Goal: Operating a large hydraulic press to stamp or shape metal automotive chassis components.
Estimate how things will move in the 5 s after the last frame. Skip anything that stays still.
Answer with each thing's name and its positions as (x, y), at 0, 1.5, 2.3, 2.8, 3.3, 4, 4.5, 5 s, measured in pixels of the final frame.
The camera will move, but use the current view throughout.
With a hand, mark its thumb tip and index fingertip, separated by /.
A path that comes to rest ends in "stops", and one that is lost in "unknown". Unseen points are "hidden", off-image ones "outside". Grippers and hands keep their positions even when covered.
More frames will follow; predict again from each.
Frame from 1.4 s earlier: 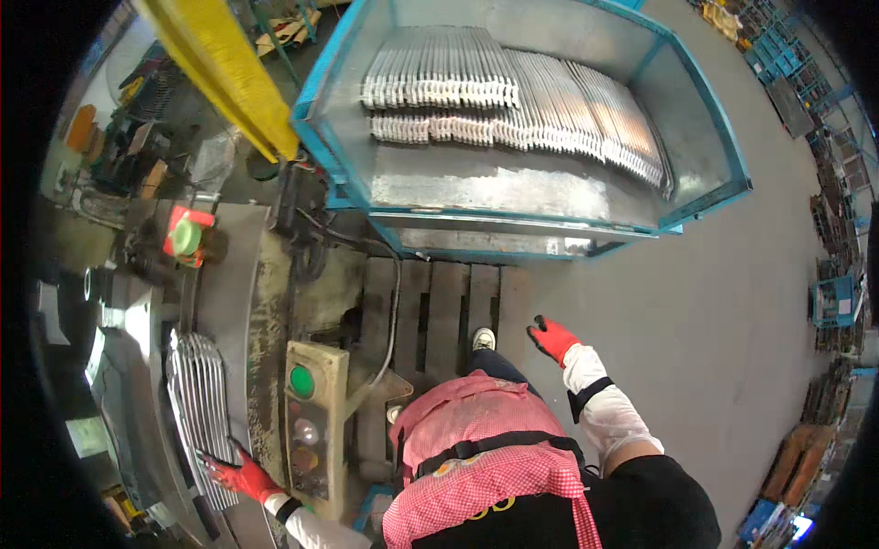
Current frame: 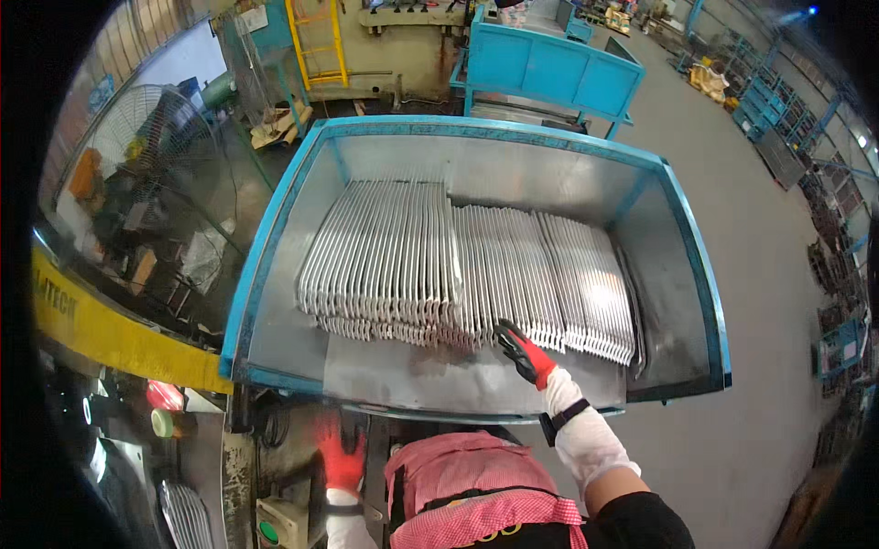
stamped silver metal chassis bracket: (455, 254) (478, 291) (408, 415) (289, 533) (221, 548) (192, 527) (190, 523) (195, 517)
left hand: (358, 438)/(331, 413) (376, 431)/(350, 405) (431, 425)/(422, 405) outside/(296, 535) outside outside outside outside
right hand: (507, 348)/(500, 326) (482, 279)/(472, 278) (459, 447)/(416, 397) (340, 541)/(279, 512) outside/(193, 541) (195, 544)/(170, 530) (193, 544)/(165, 526) (195, 542)/(170, 522)

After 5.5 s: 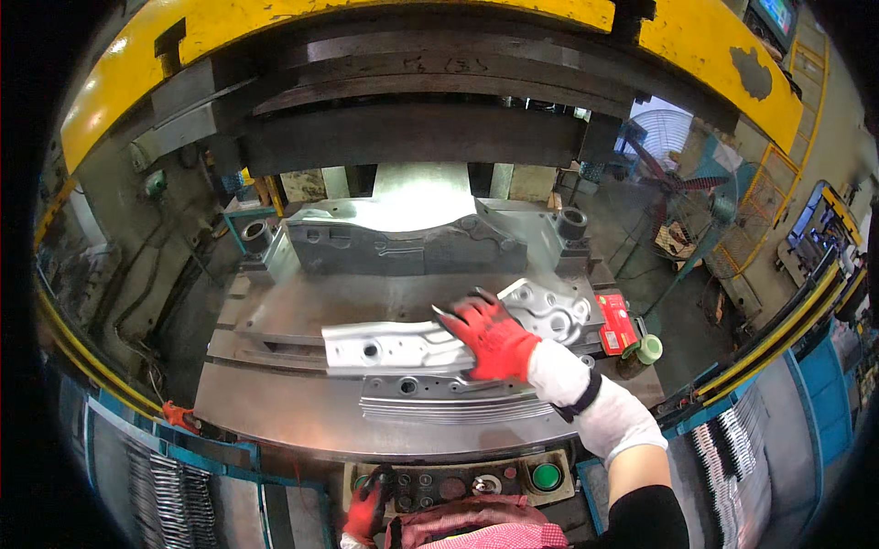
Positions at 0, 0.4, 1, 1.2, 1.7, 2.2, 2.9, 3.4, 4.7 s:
stamped silver metal chassis bracket: (453, 343) (416, 244) (412, 250) (402, 247) (411, 245) stops
left hand: (380, 483)/(381, 476) (345, 485)/(342, 474) (333, 501)/(318, 487) (322, 491)/(311, 482) (360, 478)/(348, 468) (372, 478)/(341, 468) (370, 480)/(348, 462) (370, 484)/(339, 467) (376, 487)/(340, 466)
right hand: (470, 368)/(443, 311) (421, 273)/(408, 220) (423, 273)/(408, 216) (410, 288)/(406, 231) (607, 438)/(629, 427) (563, 476)/(569, 461) (549, 467)/(567, 464) (546, 473)/(566, 462) (547, 477)/(567, 451)

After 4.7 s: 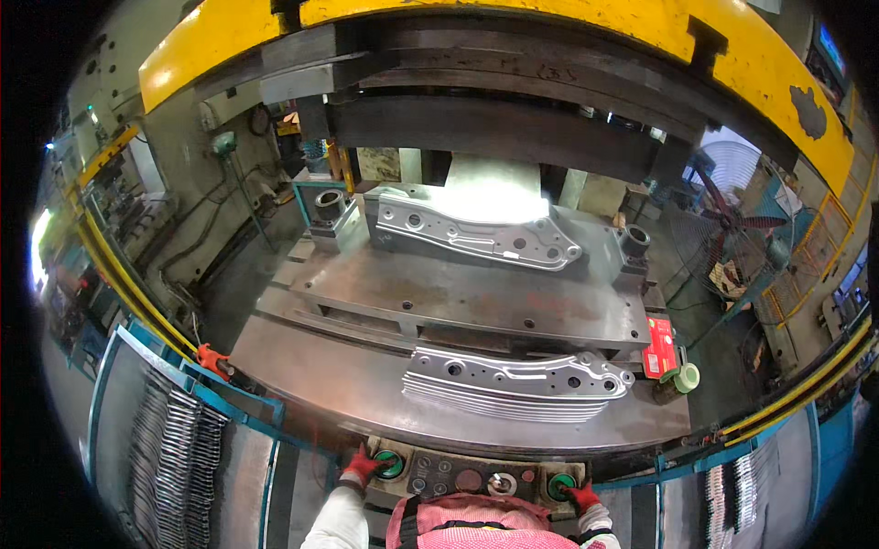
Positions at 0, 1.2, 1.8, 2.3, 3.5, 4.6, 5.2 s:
stamped silver metal chassis bracket: (478, 239) (478, 239) (478, 239) (478, 239) (478, 239) (486, 231) (304, 362)
left hand: (394, 464)/(364, 438) (386, 461)/(364, 437) (390, 462)/(365, 437) (389, 459)/(366, 438) (511, 251)/(502, 210) (503, 232)/(506, 217) (317, 359)/(316, 350)
right hand: (561, 491)/(586, 469) (554, 491)/(587, 478) (555, 492)/(591, 480) (553, 491)/(585, 478) (522, 410)/(528, 360) (525, 410)/(530, 358) (532, 409)/(536, 355)

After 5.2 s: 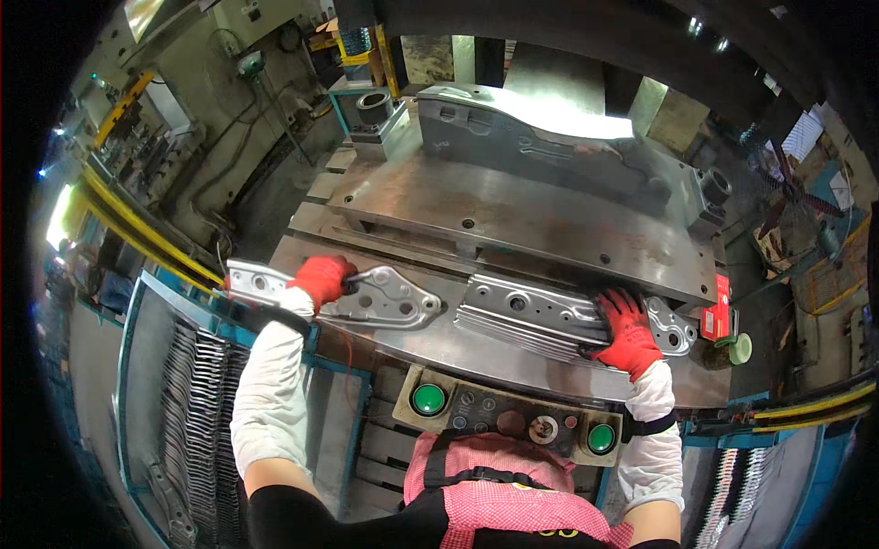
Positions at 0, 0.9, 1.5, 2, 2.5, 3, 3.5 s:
stamped silver metal chassis bracket: (336, 294) (375, 305) stops
stamped silver metal chassis bracket: (577, 314) (584, 316) (587, 305) (587, 308) (598, 316) (567, 157) (554, 148)
left hand: (352, 286)/(351, 276) (390, 368)/(384, 333) (405, 389)/(395, 352) (487, 336)/(463, 303) (479, 335)/(466, 309) (421, 358)/(405, 329) (388, 393)/(366, 371)
right hand: (589, 355)/(600, 294) (591, 351)/(588, 292) (594, 330)/(603, 282) (588, 331)/(596, 279) (611, 317)/(607, 289) (580, 171)/(576, 139) (546, 155)/(550, 115)

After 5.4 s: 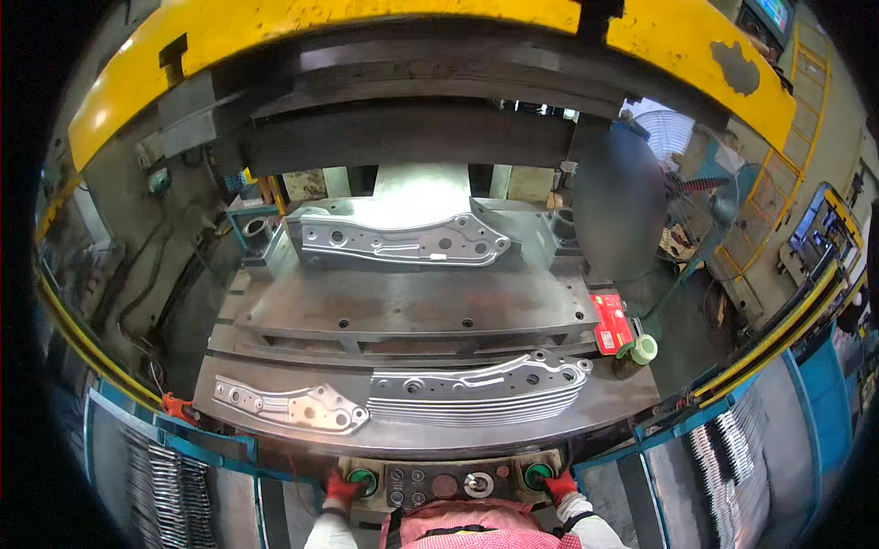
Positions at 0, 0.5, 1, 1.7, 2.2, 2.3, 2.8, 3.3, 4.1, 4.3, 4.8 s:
stamped silver metal chassis bracket: (405, 243) (405, 243) (405, 243) (408, 238) (293, 357) (280, 383) (291, 403) stops
stamped silver metal chassis bracket: (479, 379) (479, 379) (479, 379) (479, 379) (479, 379) (479, 379) (476, 380) (459, 362) (406, 244) stops
left hand: (367, 482)/(340, 464) (366, 480)/(334, 463) (315, 453)/(281, 436) (416, 238)/(421, 221) (277, 358)/(286, 339) (268, 380)/(276, 368) (299, 408)/(293, 374) (308, 467)/(285, 441) (328, 492)/(316, 476) (340, 491)/(325, 473) (360, 480)/(337, 466)
right hand: (536, 479)/(564, 461) (536, 478)/(565, 466) (577, 442)/(604, 430) (484, 414)/(490, 364) (493, 415)/(494, 362) (495, 415)/(495, 362) (504, 412)/(495, 360) (482, 388)/(458, 332) (410, 273)/(395, 221) (415, 269)/(404, 216) (541, 372)/(572, 334)

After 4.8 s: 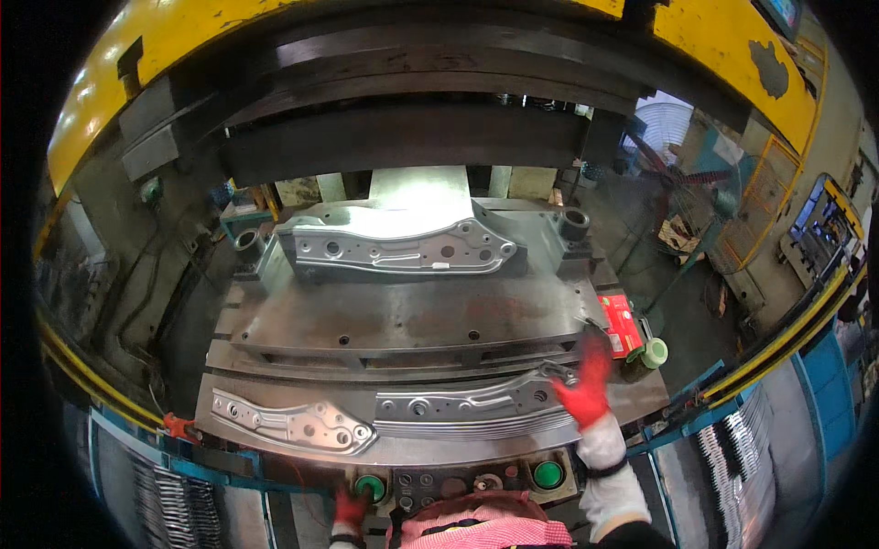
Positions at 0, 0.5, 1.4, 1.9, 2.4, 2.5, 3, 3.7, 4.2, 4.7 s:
stamped silver metal chassis bracket: (405, 251) (405, 251) (405, 251) (405, 251) (405, 251) (405, 251) (406, 250) (278, 407) (293, 420) (286, 418)
left hand: (368, 491)/(344, 477) (380, 493)/(342, 473) (376, 497)/(341, 477) (373, 495)/(339, 475) (308, 433)/(281, 407) (336, 391)/(315, 354) (422, 244)/(432, 222) (268, 394)/(284, 381) (319, 438)/(294, 397) (345, 455)/(328, 426)
right hand: (552, 382)/(584, 343) (558, 477)/(571, 463) (547, 485)/(568, 468) (545, 481)/(567, 466) (586, 411)/(620, 383) (545, 413)/(569, 370) (490, 426)/(498, 377) (502, 424)/(505, 376) (507, 422)/(506, 373) (512, 422)/(504, 371)

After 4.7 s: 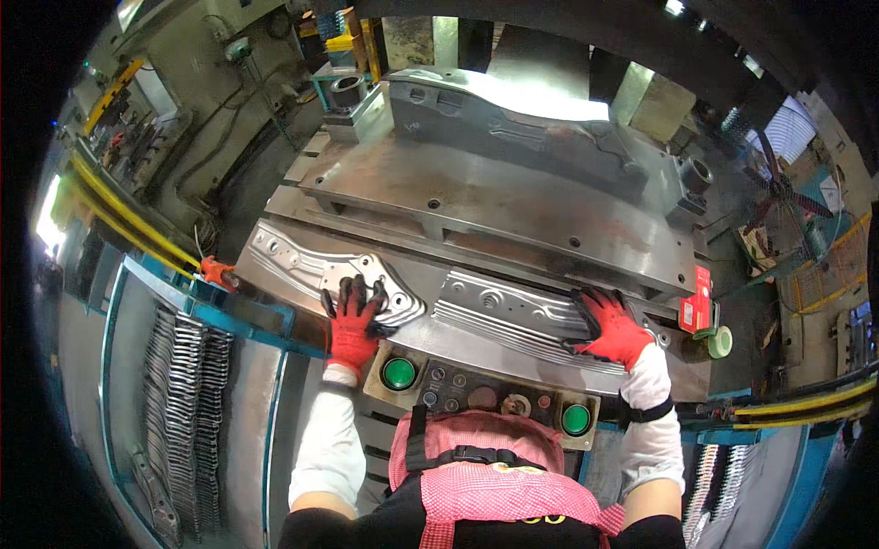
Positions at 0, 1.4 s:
stamped silver metal chassis bracket: (554, 312) (522, 133)
left hand: (388, 330)/(382, 295) (370, 378)/(345, 358)
right hand: (575, 350)/(586, 293) (524, 166)/(531, 108)

